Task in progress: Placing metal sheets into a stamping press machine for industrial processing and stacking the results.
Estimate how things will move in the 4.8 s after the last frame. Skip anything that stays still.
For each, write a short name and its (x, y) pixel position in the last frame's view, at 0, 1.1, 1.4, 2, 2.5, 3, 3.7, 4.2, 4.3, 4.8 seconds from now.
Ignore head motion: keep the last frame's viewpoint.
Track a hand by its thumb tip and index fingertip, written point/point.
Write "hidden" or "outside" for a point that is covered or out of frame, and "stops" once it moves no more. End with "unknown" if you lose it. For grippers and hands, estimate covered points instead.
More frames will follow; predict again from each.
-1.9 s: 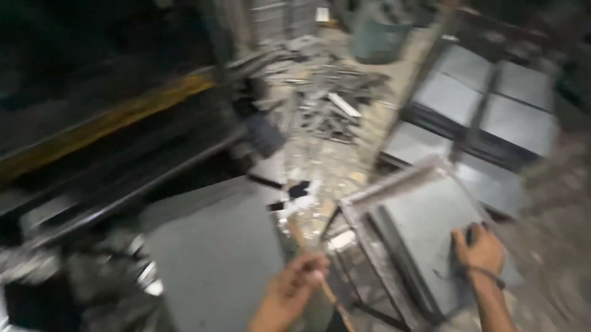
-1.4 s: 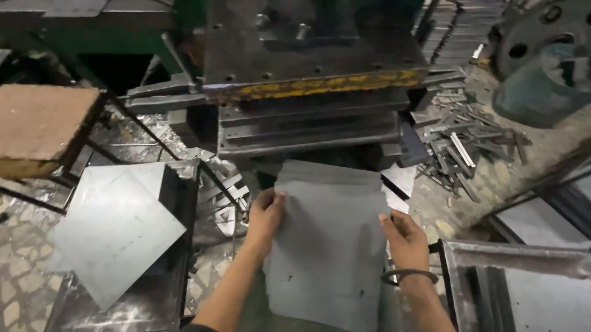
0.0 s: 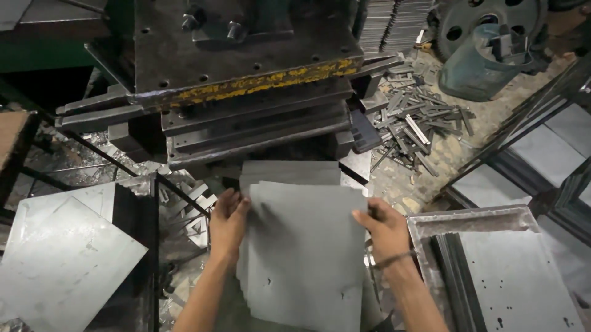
thick stack of punched metal sheets: (303, 254) (302, 261) (296, 284) (303, 226) (285, 227) (282, 231) (293, 270) (289, 271) stops
left hand: (248, 201)/(233, 192) (245, 225)/(241, 202) (243, 295)/(218, 234) (257, 242)/(237, 214) (256, 241)/(236, 216) (254, 251)/(225, 230) (254, 262)/(258, 258) (229, 271)/(240, 268) (229, 262)/(240, 262) (249, 252)/(254, 237)
right hand: (351, 214)/(360, 203) (352, 250)/(356, 230) (354, 302)/(360, 266) (375, 225)/(380, 202) (315, 248)/(338, 201) (327, 240)/(340, 221) (343, 260)/(321, 255) (338, 254)/(329, 235) (338, 255)/(330, 235) (329, 246)/(329, 237)

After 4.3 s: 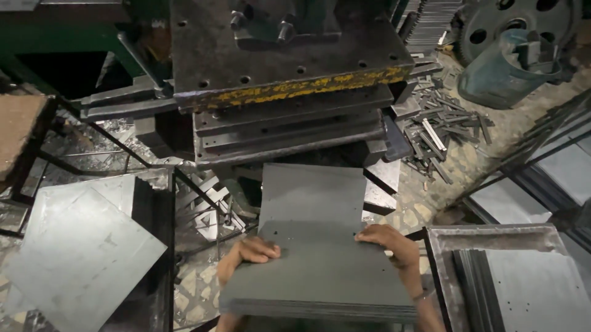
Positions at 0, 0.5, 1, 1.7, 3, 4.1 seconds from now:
thick stack of punched metal sheets: (318, 274) (316, 278) (317, 273) (300, 236) (517, 298) (550, 303)
left hand: (256, 262)/(266, 262) (274, 252)/(278, 237) (278, 246)/(274, 234) (274, 253)/(261, 245) (446, 262)/(444, 267) (493, 295)/(483, 303)
right hand: (365, 261)/(357, 240) (356, 251)/(356, 242) (359, 251)/(356, 239) (355, 245)/(353, 231) (559, 307)/(568, 324) (549, 268)/(542, 281)

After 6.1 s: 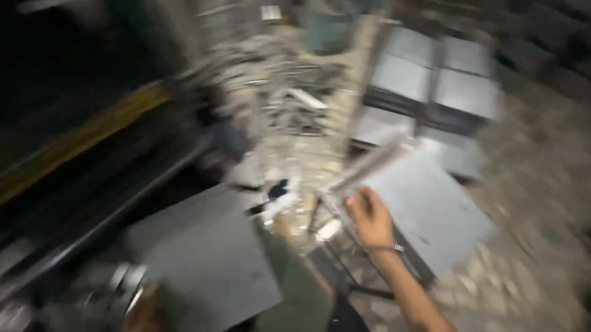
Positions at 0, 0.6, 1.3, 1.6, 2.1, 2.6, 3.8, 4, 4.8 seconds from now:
thin stack of punched metal sheets: (203, 263) (218, 275) (227, 270) (204, 275) (379, 192) (427, 206) (432, 202) (431, 201) (454, 196)
left hand: (157, 291)/(156, 297) (162, 310)/(171, 304) (181, 288)/(163, 293) (172, 277)/(161, 270) (324, 195)/(315, 201) (370, 205)/(356, 198) (356, 191)/(363, 172) (357, 190)/(365, 169) (447, 269)/(448, 260)
right hand: (350, 206)/(358, 196) (257, 259)/(259, 257) (269, 239)/(273, 229) (256, 256)/(261, 252) (413, 149)/(416, 147) (446, 185)/(462, 190) (471, 225)/(482, 229) (469, 225)/(479, 229) (464, 201)/(465, 206)

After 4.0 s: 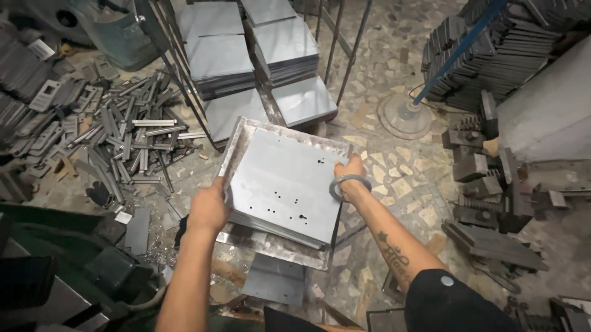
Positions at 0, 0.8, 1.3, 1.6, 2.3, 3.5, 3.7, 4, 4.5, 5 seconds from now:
thin stack of punched metal sheets: (284, 184) (280, 189) outside stops
left hand: (229, 210)/(223, 185) (333, 229)/(333, 216) (247, 311)/(248, 293) outside outside outside outside outside outside outside
right hand: (338, 162)/(348, 158) (319, 152)/(324, 153) (267, 200)/(271, 182) (199, 318)/(188, 308) (204, 321)/(202, 306) (204, 310)/(203, 297) (201, 314)/(200, 304) (197, 317)/(195, 305) (197, 318)/(198, 300) (194, 317)/(194, 304)

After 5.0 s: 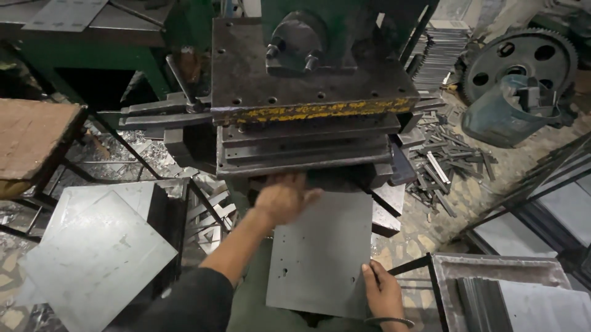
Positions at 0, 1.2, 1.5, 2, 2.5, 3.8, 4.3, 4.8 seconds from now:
grey metal sheet: (98, 260) (98, 260) (98, 260) (83, 268) (70, 266) (293, 154) (306, 153) (309, 155)
left hand: (315, 195)/(297, 182) (282, 234)/(285, 240) (280, 237)/(285, 246) (97, 284)/(51, 299) outside/(31, 329) (241, 167)/(251, 168) (256, 166)/(264, 168) (258, 164)/(269, 169)
right hand: (366, 271)/(367, 265) (369, 268)/(368, 264) (366, 268)/(366, 267) (396, 244)/(388, 249) (374, 257)/(367, 252) (306, 160)/(307, 163) (319, 158)/(321, 161) (320, 156)/(322, 160)

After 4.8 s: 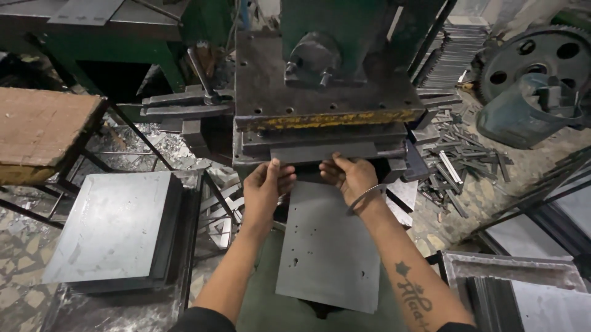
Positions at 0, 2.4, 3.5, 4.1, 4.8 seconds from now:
grey metal sheet: (323, 152) hidden (332, 248) stops
grey metal sheet: (111, 226) (318, 223) (325, 149) (325, 148) (331, 152)
left hand: (274, 159)/(284, 164) (257, 272)/(259, 250) (275, 160)/(281, 160) stops

